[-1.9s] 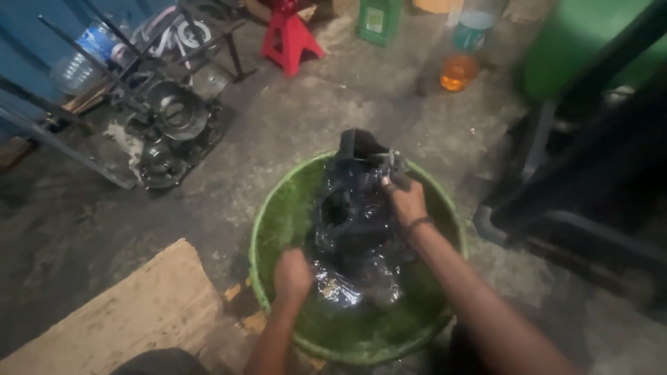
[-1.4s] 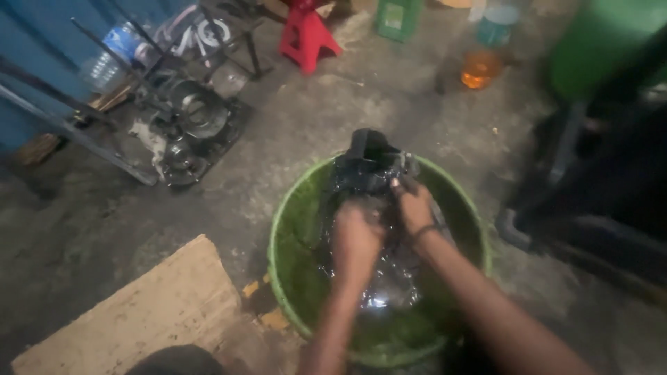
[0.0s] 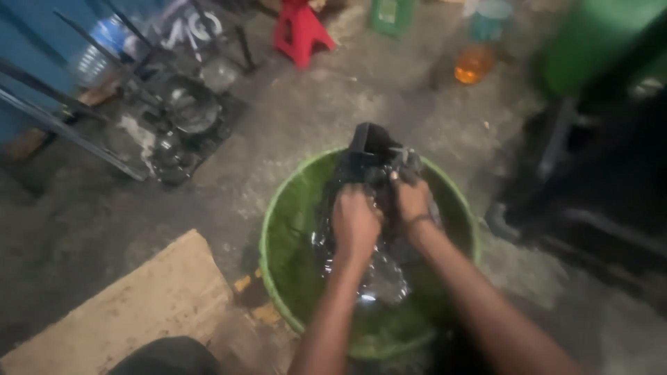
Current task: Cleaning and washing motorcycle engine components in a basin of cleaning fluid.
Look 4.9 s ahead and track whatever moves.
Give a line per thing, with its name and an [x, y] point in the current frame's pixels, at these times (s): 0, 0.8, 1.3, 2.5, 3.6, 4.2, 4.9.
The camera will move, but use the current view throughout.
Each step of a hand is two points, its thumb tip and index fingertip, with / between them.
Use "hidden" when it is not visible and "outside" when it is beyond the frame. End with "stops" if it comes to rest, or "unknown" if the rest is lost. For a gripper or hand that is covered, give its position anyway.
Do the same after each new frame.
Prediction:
black plastic engine housing: [377, 193] [373, 198] [377, 191] [386, 209] [386, 200] [382, 192] [378, 204]
small grey scrubbing pad: hidden hidden [342, 226] [311, 248] hidden [366, 196] [294, 214]
left hand: [370, 208]/[363, 198] [330, 235]/[328, 222] [347, 245]/[343, 225] [320, 246]/[312, 249] [372, 247]/[365, 213] [373, 212]/[371, 207] [309, 211]/[299, 220]
right hand: [392, 176]/[392, 175] [407, 165]/[414, 165] [407, 163]/[411, 161] [425, 170]/[426, 170] [413, 171]/[410, 173] [408, 172]/[409, 175] [414, 170]/[415, 173]

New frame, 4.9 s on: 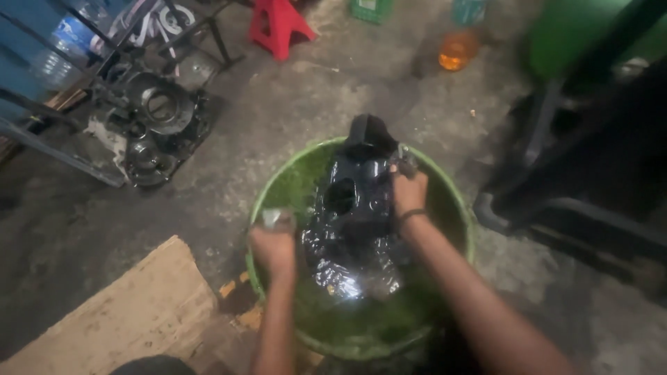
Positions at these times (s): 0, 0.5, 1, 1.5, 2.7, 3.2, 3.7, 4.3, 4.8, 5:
black plastic engine housing: [359, 203] [363, 206] [364, 212] [366, 204] [361, 212] [350, 225] [364, 223] [369, 220] [353, 224] [363, 227]
small grey scrubbing pad: [274, 219] [298, 242] [310, 217] [310, 230] [310, 198] [319, 186] [329, 171] [319, 167] [310, 164] [294, 168]
left hand: [289, 215]/[279, 225] [298, 246]/[294, 240] [307, 225]/[299, 207] [315, 245]/[308, 234] [315, 209]/[311, 205] [308, 249]/[303, 253] [321, 204]/[325, 166] [344, 194]/[344, 185] [315, 180]/[305, 162] [332, 181]/[328, 163]
right hand: [392, 168]/[394, 171] [386, 168]/[395, 163] [385, 169]/[393, 167] [391, 168]/[399, 171] [375, 178]/[379, 174] [369, 181]/[369, 181] [379, 181]/[385, 184] [355, 196]/[355, 182] [352, 212]/[342, 195] [345, 218]/[331, 202]

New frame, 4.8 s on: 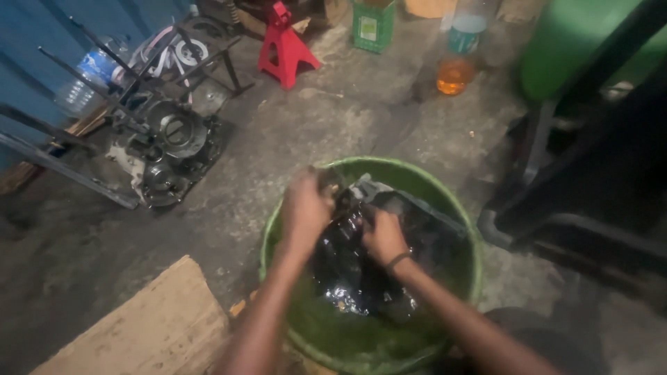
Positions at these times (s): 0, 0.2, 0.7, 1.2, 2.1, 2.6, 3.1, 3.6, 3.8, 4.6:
black plastic engine housing: [367, 237] [377, 240] [370, 229] [383, 202] [368, 217] [366, 218] [364, 219] [369, 219] [368, 218] [370, 213]
small grey scrubbing pad: [327, 181] [312, 185] [274, 194] [299, 207] [344, 230] [326, 223] [321, 235] [317, 230] [329, 219] [330, 222]
left hand: [332, 196]/[323, 179] [347, 197]/[343, 180] [284, 201]/[267, 186] [321, 255]/[318, 246] [341, 236]/[337, 223] [341, 242]/[327, 220] [327, 243]/[320, 231] [326, 229]/[317, 236] [337, 226]/[324, 224] [346, 246]/[338, 226]
right hand: [366, 226]/[356, 210] [360, 232]/[347, 217] [383, 217]/[363, 204] [418, 212]/[395, 198] [367, 247]/[364, 228] [365, 244]/[366, 229] [365, 243]/[362, 220] [368, 242]/[364, 222] [365, 244]/[365, 224] [377, 244]/[371, 227]

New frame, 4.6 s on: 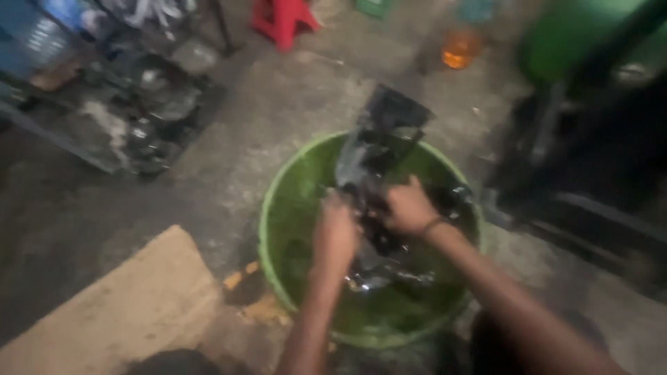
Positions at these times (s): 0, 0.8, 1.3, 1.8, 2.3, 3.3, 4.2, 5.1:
black plastic engine housing: [375, 187] [377, 186] [369, 187] [372, 189] [387, 194] [376, 189] [390, 178] [393, 184]
small grey scrubbing pad: [333, 196] [317, 199] [308, 201] [306, 212] hidden hidden [351, 191] hidden
left hand: [350, 221]/[343, 199] [349, 214]/[337, 186] [322, 203]/[314, 209] [325, 209]/[326, 214] [326, 221]/[319, 220] [368, 206]/[356, 180] [363, 203]/[337, 182] [387, 221]/[384, 191]
right hand: [382, 219]/[376, 201] [377, 217]/[370, 199] [375, 215]/[369, 186] [375, 214]/[377, 191] [378, 203]/[387, 193] [389, 174]/[381, 175] [413, 137]/[407, 158] [407, 164]/[408, 155]

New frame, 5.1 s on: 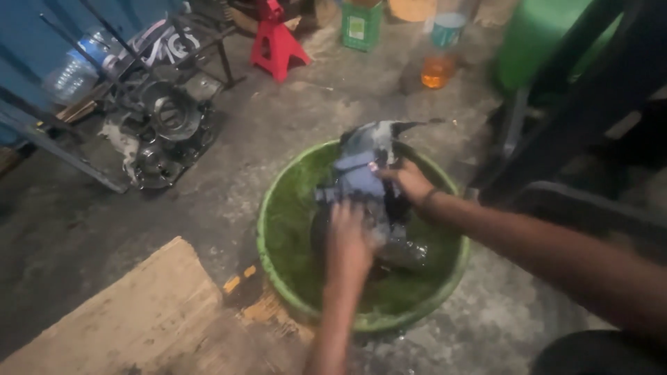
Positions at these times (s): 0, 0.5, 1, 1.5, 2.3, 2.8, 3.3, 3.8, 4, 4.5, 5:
black plastic engine housing: [365, 193] [370, 190] [368, 193] [374, 192] [373, 190] [389, 188] [396, 147] [404, 134] [388, 141] [387, 185] [378, 179]
small grey scrubbing pad: hidden hidden hidden hidden [327, 173] [314, 189] [301, 205] [289, 220] [288, 151] [348, 163] [344, 184]
left hand: [360, 224]/[355, 197] [370, 228]/[368, 205] [367, 226]/[349, 203] [364, 208]/[358, 191] [330, 178]/[320, 176] [350, 170]/[340, 152] [310, 246]/[309, 247] [288, 224]/[280, 219] [305, 162]/[299, 158] [357, 166]/[341, 161] [355, 184]/[346, 188]
right hand: [375, 172]/[377, 167] [376, 166]/[378, 172] [380, 161]/[388, 165] [384, 161]/[386, 163] [398, 157]/[409, 169] [405, 168]/[415, 186] [440, 125]/[425, 130] [453, 100]/[436, 104] [431, 103]/[419, 108] [412, 141]/[410, 146] [399, 142]/[403, 160]

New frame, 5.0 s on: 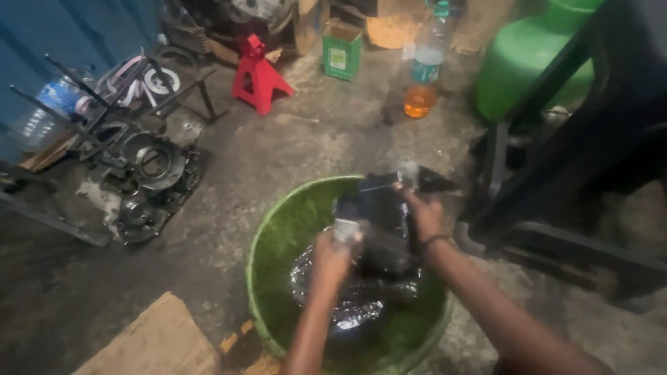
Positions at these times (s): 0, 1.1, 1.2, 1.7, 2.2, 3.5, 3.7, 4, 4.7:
black plastic engine housing: [381, 224] [378, 193] [379, 188] [340, 249] [348, 254] [351, 239] [347, 243] [371, 235] [375, 236]
small grey scrubbing pad: [347, 231] [329, 225] [338, 228] [299, 229] hidden [267, 257] [296, 250] [358, 256] [347, 241]
left hand: [358, 232]/[349, 234] [340, 224]/[330, 220] [347, 231]/[336, 227] [317, 240]/[303, 224] [327, 255]/[326, 237] [282, 248]/[281, 244] [307, 247]/[296, 243] [363, 259]/[357, 246] [352, 252]/[344, 230]
right hand: [401, 188]/[404, 202] [393, 161]/[405, 163] [390, 159]/[403, 159] [345, 261]/[353, 223] [343, 283]/[343, 241] [374, 268]/[378, 221] [370, 273]/[371, 233] [377, 219]/[372, 222] [399, 205]/[387, 207]

